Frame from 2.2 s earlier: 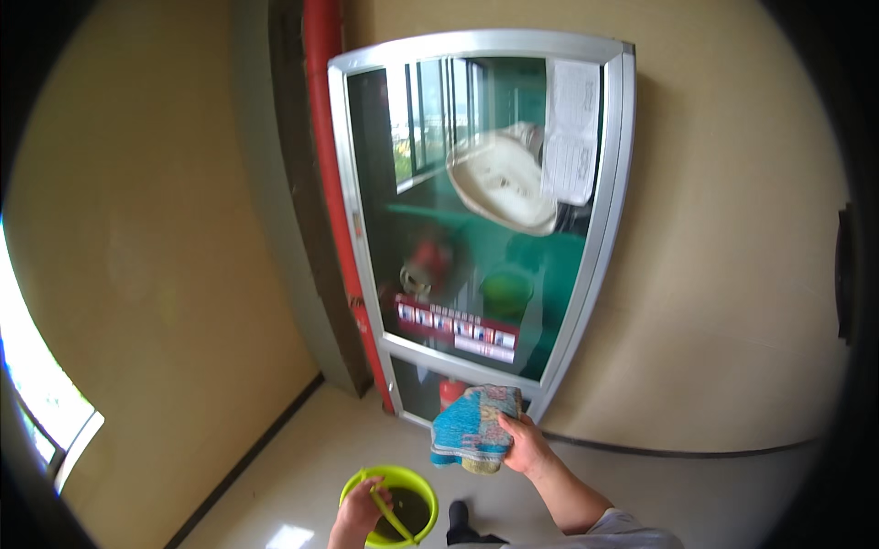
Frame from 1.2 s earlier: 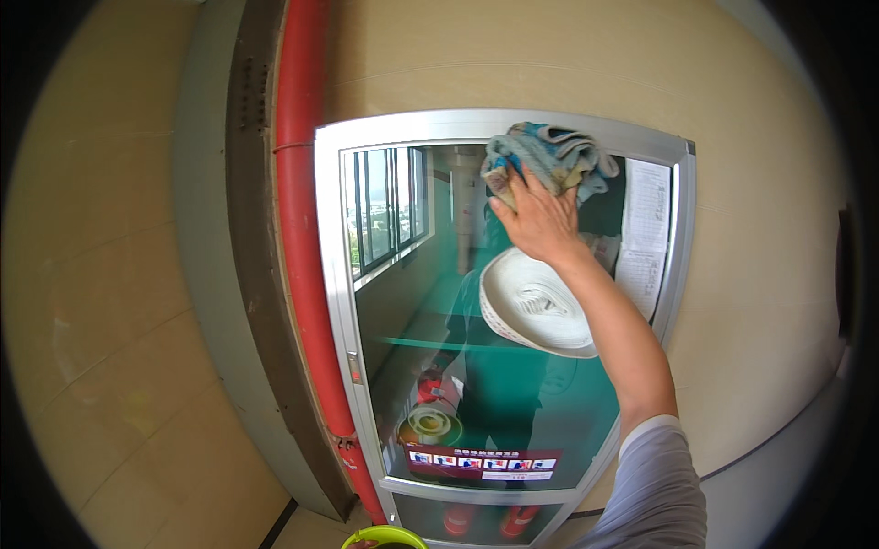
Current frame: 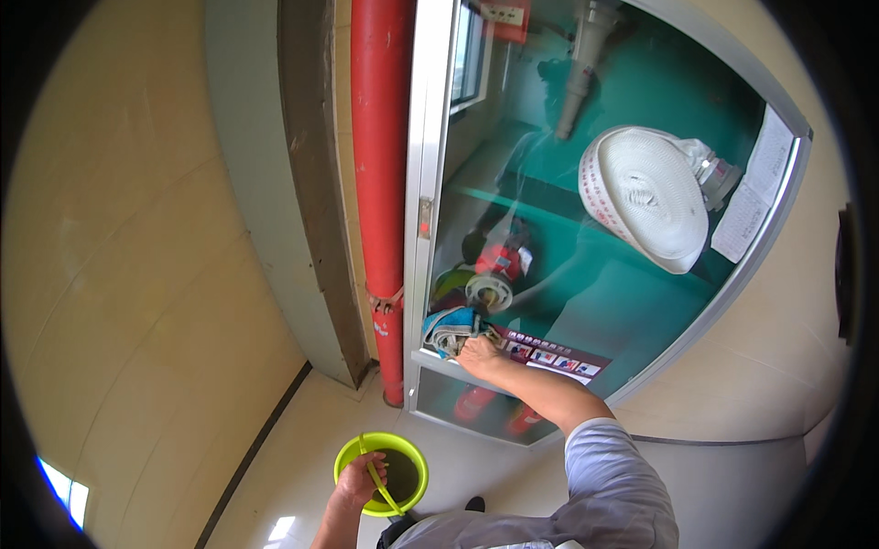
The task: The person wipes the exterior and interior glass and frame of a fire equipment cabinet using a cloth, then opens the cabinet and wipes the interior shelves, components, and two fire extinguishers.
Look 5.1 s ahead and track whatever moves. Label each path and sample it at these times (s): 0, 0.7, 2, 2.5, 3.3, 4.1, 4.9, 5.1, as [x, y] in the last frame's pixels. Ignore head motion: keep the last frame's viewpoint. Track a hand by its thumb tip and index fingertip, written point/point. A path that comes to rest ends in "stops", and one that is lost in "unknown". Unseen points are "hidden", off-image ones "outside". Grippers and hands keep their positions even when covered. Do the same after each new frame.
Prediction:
blue and gray patterned cloth: [456, 332] [441, 325] [457, 339] [484, 296] [597, 33] [592, 12] [738, 94] [798, 162]
lime green bucket: [380, 474] [390, 467] [356, 481] [366, 475] stops
left hand: [372, 452]/[383, 456] [386, 452]/[393, 456] [362, 487]/[357, 487] [404, 423]/[391, 409] [445, 159]/[407, 134] [430, 162]/[397, 140] [415, 164]/[386, 142] [422, 161]/[394, 138]
right hand: [465, 353]/[467, 352] [448, 351]/[447, 349] [456, 361]/[450, 349] [484, 324]/[480, 317] [550, 68]/[556, 29] [516, 30]/[536, 2] [700, 102]/[718, 73] [766, 136]/[791, 127]

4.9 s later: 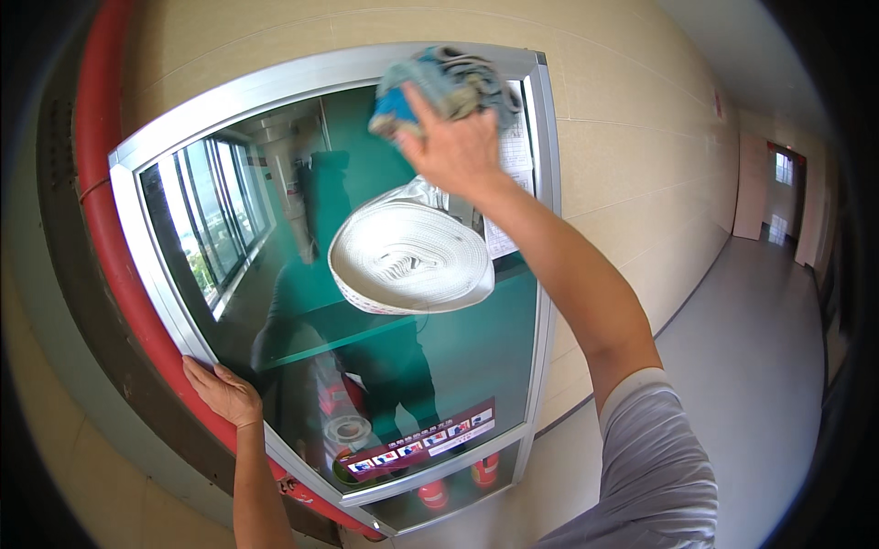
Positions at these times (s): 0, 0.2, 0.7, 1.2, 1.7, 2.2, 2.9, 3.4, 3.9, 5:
blue and gray patterned cloth: [445, 91] [549, 96] [536, 241] [525, 386] [490, 445] [461, 277] [464, 445] [437, 503] [488, 504] [430, 479]
left hand: [214, 363]/[184, 355] [218, 358]/[187, 349] [213, 359]/[183, 350] [207, 360]/[175, 353] [207, 357]/[172, 350] [212, 355]/[179, 349] [216, 352]/[180, 346] [222, 347]/[190, 338] [215, 350]/[190, 343] [391, 462]/[399, 457]
right hand: [408, 134]/[416, 88] [500, 103]/[524, 70] [498, 276]/[509, 235] [496, 403]/[514, 378] [500, 422]/[503, 424] [446, 293]/[462, 260] [459, 461]/[448, 455] [448, 487]/[445, 483] [492, 473]/[480, 483] [461, 434]/[456, 435]

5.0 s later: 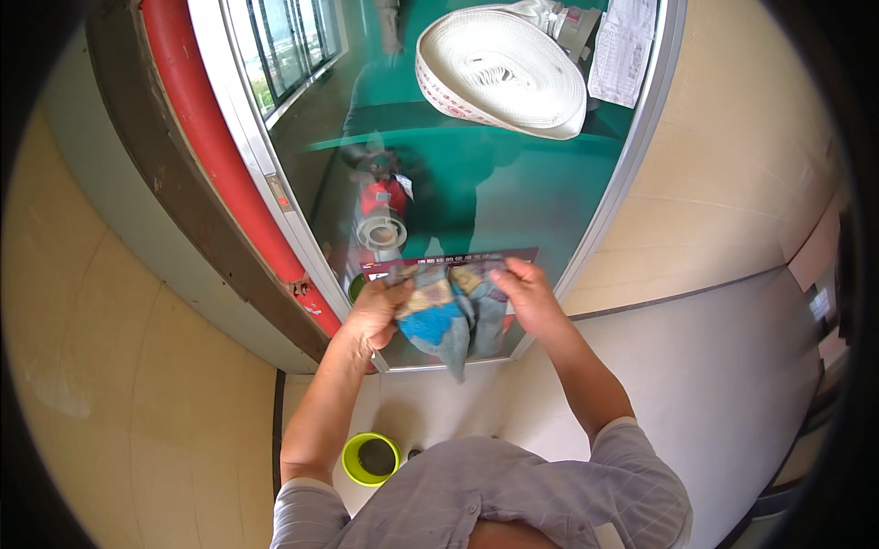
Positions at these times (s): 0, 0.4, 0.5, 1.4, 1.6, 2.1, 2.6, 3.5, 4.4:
blue and gray patterned cloth: [448, 310] [464, 278] [470, 297] [432, 332] [436, 351] [419, 339] [441, 360] [494, 306] [565, 289]
left hand: [413, 280]/[423, 277] [418, 267]/[418, 263] [435, 275]/[431, 270] [439, 314]/[455, 296] [427, 319]/[443, 299] [426, 316]/[439, 298] [442, 358]/[459, 329] [458, 323]/[458, 314] [462, 334]/[474, 334]
right hand: [496, 269]/[490, 270] [514, 261]/[507, 243] [505, 281]/[495, 266] [468, 308]/[459, 297] [453, 324]/[443, 307] [469, 297]/[470, 297] [473, 350]/[446, 318] [498, 273]/[495, 265] [579, 238]/[571, 234]

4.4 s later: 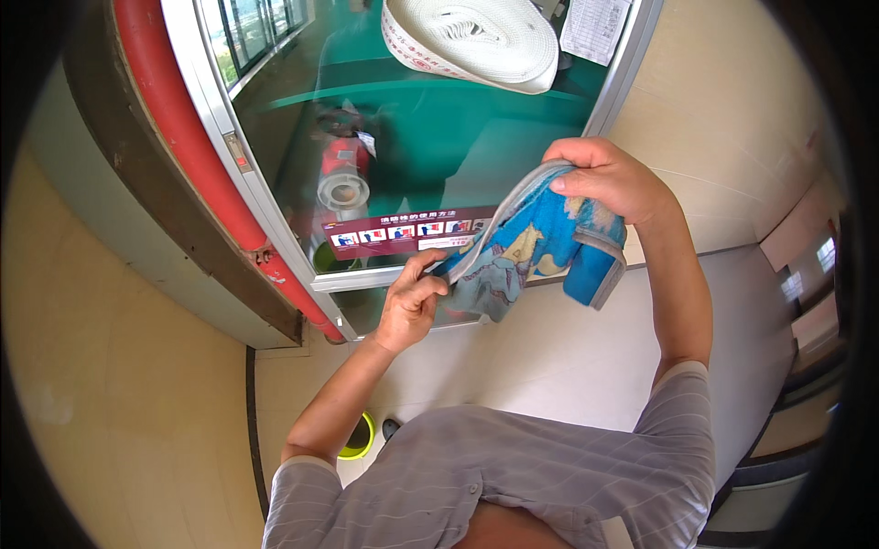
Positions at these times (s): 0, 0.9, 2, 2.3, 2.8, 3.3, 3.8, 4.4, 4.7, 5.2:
blue and gray patterned cloth: [538, 240] [512, 269] [412, 293] [409, 297] [420, 283] [418, 303] [437, 310] [445, 284] [438, 292] [423, 327]
left hand: [431, 292]/[444, 290] [419, 269]/[412, 272] [411, 279]/[412, 273] [398, 294]/[411, 279] [374, 271]/[373, 255] [377, 280]/[382, 264] [388, 298]/[388, 289] [373, 266]/[391, 266] [394, 288]/[393, 271] [417, 317]/[419, 280]
right hand: [554, 185]/[545, 182] [584, 235]/[578, 230] [421, 350]/[397, 317] [449, 283]/[443, 250] [480, 268]/[461, 252] [463, 298]/[438, 280] [478, 284]/[467, 270] [506, 250]/[504, 240] [497, 261]/[489, 250] [440, 343]/[421, 315]

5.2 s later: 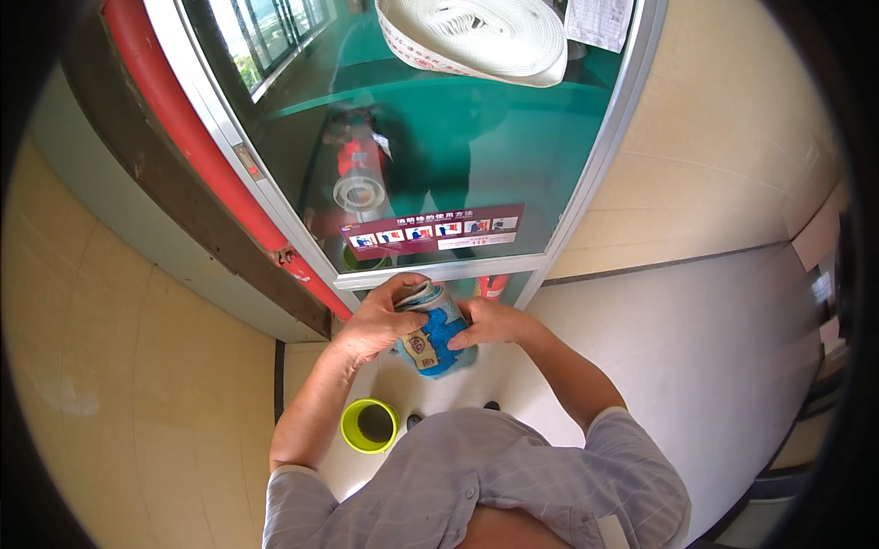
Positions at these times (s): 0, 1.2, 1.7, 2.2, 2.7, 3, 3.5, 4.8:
blue and gray patterned cloth: [434, 331] [420, 226] [412, 220] [397, 266] [578, 243] [517, 146] [416, 22] hidden
left hand: [426, 322]/[430, 284] [378, 348]/[382, 346] [379, 354]/[384, 353] [393, 366]/[399, 365] [407, 312]/[412, 313] [431, 295]/[435, 296] [337, 284]/[341, 281] [268, 132]/[225, 130]
right hand: [450, 348]/[436, 318] [422, 246]/[394, 232] [418, 229]/[393, 221] [390, 284]/[372, 271] [567, 251]/[559, 241] [542, 150]/[529, 127] [441, 29]/[419, 4] unknown

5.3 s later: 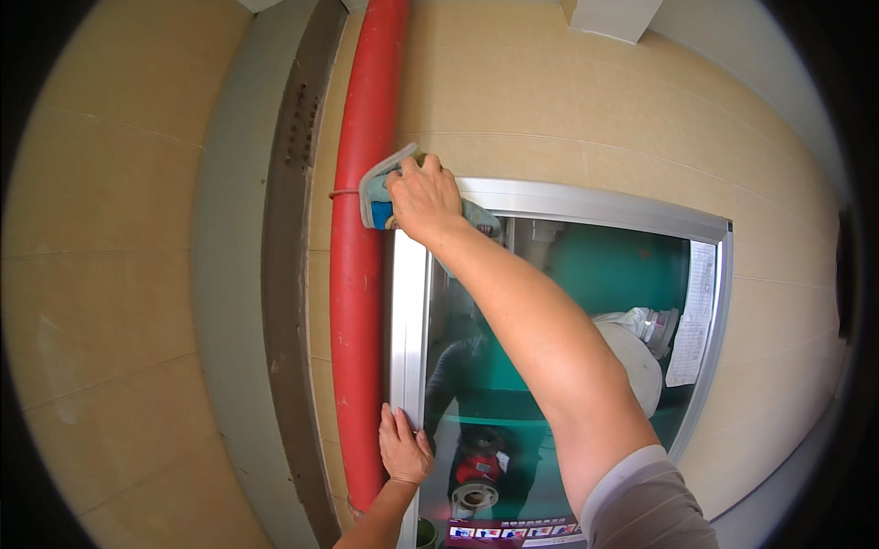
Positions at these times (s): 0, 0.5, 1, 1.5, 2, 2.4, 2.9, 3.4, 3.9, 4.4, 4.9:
blue and gray patterned cloth: [409, 192] [582, 189] [718, 236] [681, 431] outside outside outside outside outside outside outside
aluminum-framed glass cabinet door: [549, 391] [549, 391] [549, 391] [549, 391] [549, 391] [549, 391] [549, 391] [549, 391] [552, 414] [536, 420] [543, 466]
left hand: [422, 430]/[396, 408] [405, 435]/[382, 411] [396, 430]/[370, 407] [383, 423]/[360, 402] [398, 419]/[374, 395] [402, 428]/[375, 400] [390, 517]/[384, 519] [407, 445]/[409, 471] [416, 436]/[401, 443] [401, 465]/[386, 471] outside
right hand: [405, 195]/[403, 183] [592, 191]/[589, 178] [717, 233]/[725, 224] [682, 433]/[699, 412] outside outside outside outside outside outside outside

